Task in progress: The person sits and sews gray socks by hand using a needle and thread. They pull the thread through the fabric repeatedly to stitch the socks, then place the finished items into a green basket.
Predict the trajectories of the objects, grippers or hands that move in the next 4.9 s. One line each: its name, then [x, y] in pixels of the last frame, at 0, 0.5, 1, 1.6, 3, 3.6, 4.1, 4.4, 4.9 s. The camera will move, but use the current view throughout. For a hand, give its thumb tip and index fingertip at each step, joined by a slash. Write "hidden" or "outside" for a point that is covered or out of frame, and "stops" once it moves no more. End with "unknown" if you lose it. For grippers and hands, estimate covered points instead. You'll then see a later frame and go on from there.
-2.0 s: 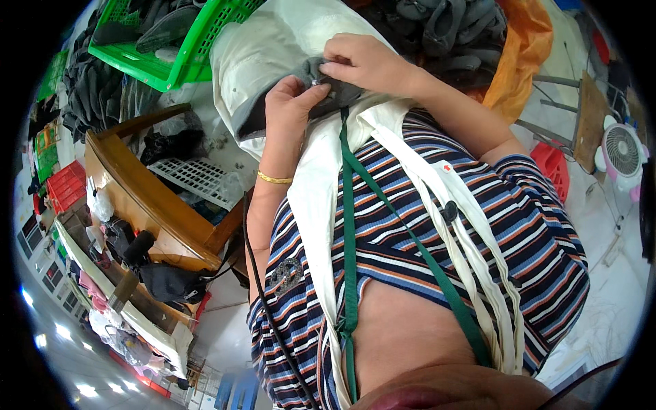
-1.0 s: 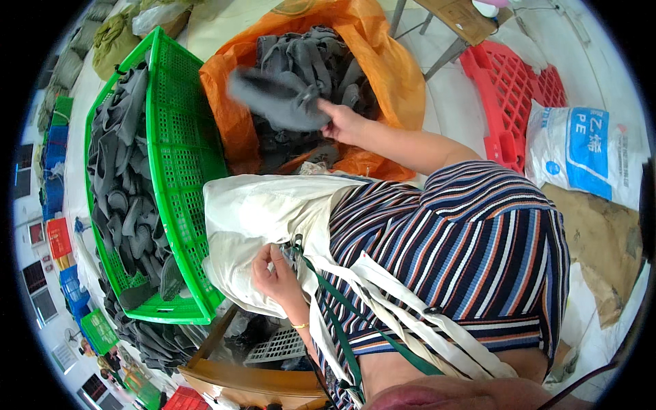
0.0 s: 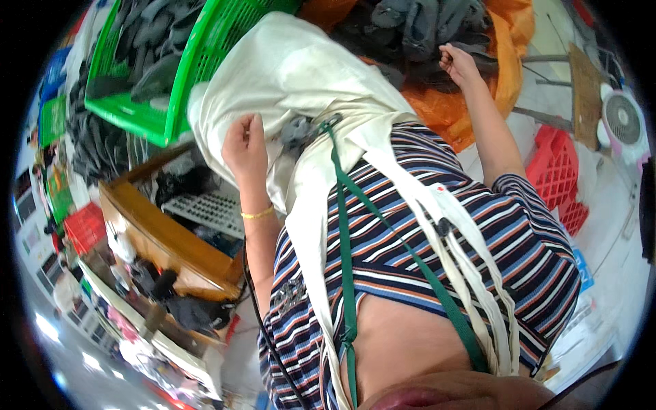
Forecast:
gray fabric bow: [295, 133] [301, 128] [263, 125] [271, 136] [283, 138] [292, 147] [306, 150] [309, 152] [318, 155]
gray fabric bow: [300, 127] [300, 127] [264, 100] [278, 101] stops
sewing needle with thread: hidden hidden hidden hidden [289, 94] [293, 137] [305, 140] [307, 143] [314, 149]
left hand: [256, 119]/[255, 118] [294, 132]/[287, 133] [256, 133]/[257, 135] [273, 135]/[273, 129] [283, 144]/[279, 138] [287, 152]/[279, 144] [300, 153]/[292, 145] [303, 154]/[296, 146] [312, 158]/[304, 150]
right hand: [448, 42]/[439, 48] [332, 80]/[337, 79] [289, 105]/[291, 100] [286, 121]/[278, 113] [290, 106]/[283, 102] [306, 131]/[298, 134] [318, 138]/[311, 141] [321, 143]/[314, 146] [322, 151]/[325, 151]

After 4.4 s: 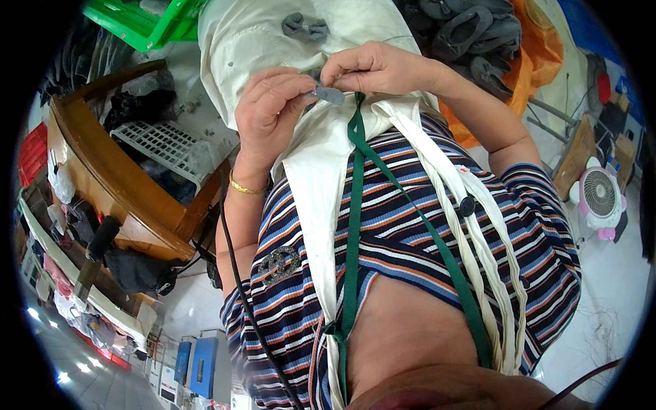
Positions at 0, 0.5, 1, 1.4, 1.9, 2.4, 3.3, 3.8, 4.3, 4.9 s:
gray fabric slip-on shoe: hidden hidden hidden hidden hidden hidden outside hidden [280, 82] [273, 75]
gray fabric bow: [321, 94] [329, 102] [332, 90] [315, 77] [303, 44] [301, 30] [322, 16] [322, 18] [309, 25] [278, 11]
sewing needle with thread: [320, 84] [326, 94] [350, 71] [375, 50] [412, 22] hidden hidden hidden hidden hidden
left hand: [311, 95]/[310, 83] [320, 103]/[318, 90] [325, 97]/[322, 84] [322, 75]/[317, 67] [288, 54]/[285, 51] [288, 42]/[281, 35] outside unknown
right hand: [337, 89]/[327, 90] [335, 98]/[336, 100] [321, 87]/[306, 72] [326, 74]/[323, 63] [430, 5]/[418, 15] outside [342, 9]/[345, 8] [340, 12]/[343, 10] [332, 12]/[325, 15] outside/[296, 1]

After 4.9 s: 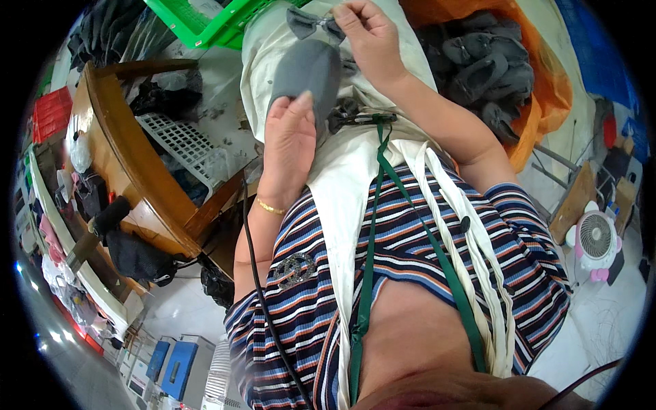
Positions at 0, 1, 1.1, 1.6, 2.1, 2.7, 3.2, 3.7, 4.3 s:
gray fabric slip-on shoe: [303, 84] [298, 79] [298, 79] [301, 79] [301, 79] [299, 80] [295, 85] [340, 67] [354, 67]
gray fabric bow: [316, 24] [320, 106] [321, 106] [327, 108] [323, 105] [328, 109] [325, 106] [342, 95] [361, 84]
sewing needle with thread: hidden [315, 82] [315, 82] [318, 82] [316, 80] [311, 74] [309, 32] hidden hidden
left hand: [303, 98]/[304, 96] [297, 84]/[300, 90] [298, 83]/[302, 89] [306, 86]/[309, 90] [300, 84]/[307, 88] [311, 84]/[318, 85] [304, 85]/[312, 89] [369, 79]/[348, 75] [368, 96]/[348, 99]
right hand: [339, 15]/[334, 17] [330, 86]/[327, 81] [331, 86]/[328, 82] [328, 85]/[326, 80] [330, 86]/[327, 81] [317, 73]/[317, 64] [295, 41]/[297, 43] [518, 26]/[516, 31] [375, 75]/[374, 65]

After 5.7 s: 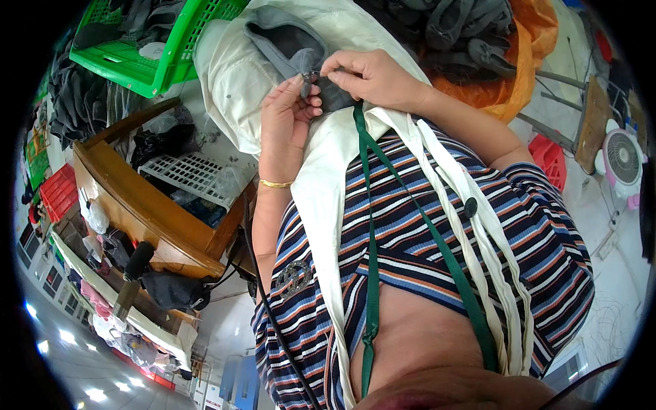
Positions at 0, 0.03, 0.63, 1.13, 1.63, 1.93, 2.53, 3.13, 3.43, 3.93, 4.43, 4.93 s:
gray fabric slip-on shoe: [297, 55] [297, 55] [298, 54] [295, 56] [291, 55] [296, 54] [298, 57] [298, 59] [297, 59] [298, 62] [293, 63] [292, 69]
gray fabric bow: [308, 74] [307, 74] [308, 74] [305, 75] [311, 73] [317, 73] [322, 75] [327, 76] [326, 75] [328, 80] [310, 81] [298, 94]
sewing needle with thread: [318, 75] [318, 75] [317, 75] [313, 76] hidden hidden hidden hidden hidden hidden hidden [312, 57]
left hand: [297, 78]/[308, 80] [298, 78]/[308, 80] [297, 79]/[310, 79] [292, 76]/[303, 77] [303, 76]/[306, 72] [312, 77]/[314, 74] [322, 80]/[320, 76] [329, 83]/[323, 78] [326, 82]/[322, 78] [330, 89]/[325, 82] [306, 86]/[301, 79] [306, 96]/[301, 88]
right hand: [335, 80]/[327, 76] [335, 81]/[327, 76] [335, 78]/[325, 77] [332, 79]/[322, 76] [328, 81]/[324, 81] [330, 81]/[326, 82] [329, 80]/[324, 77] [335, 82]/[322, 78] [338, 87]/[324, 77] [340, 98]/[310, 74] [319, 80]/[311, 71] [306, 86]/[306, 79]

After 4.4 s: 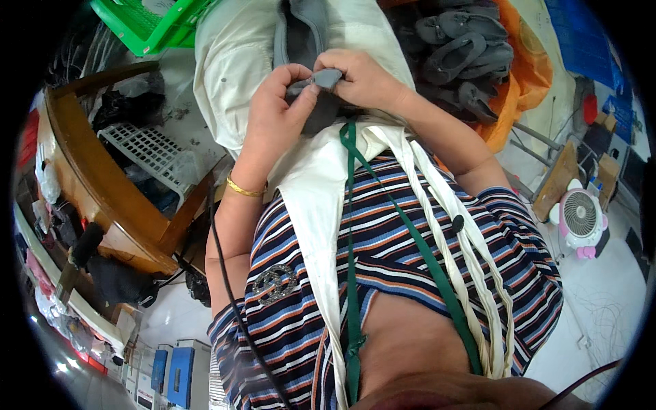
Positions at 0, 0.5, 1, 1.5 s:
gray fabric slip-on shoe: [304, 59] [304, 65] [309, 71] [306, 75]
gray fabric bow: [315, 82] [301, 92] [312, 120] [311, 110]
sewing needle with thread: hidden [330, 60] [373, 75] hidden
left hand: [312, 86]/[308, 78] [308, 96]/[304, 86] [305, 125]/[304, 116] [303, 117]/[302, 108]
right hand: [322, 84]/[317, 73] [314, 86]/[317, 80] [384, 61]/[367, 78] [523, 49]/[514, 44]

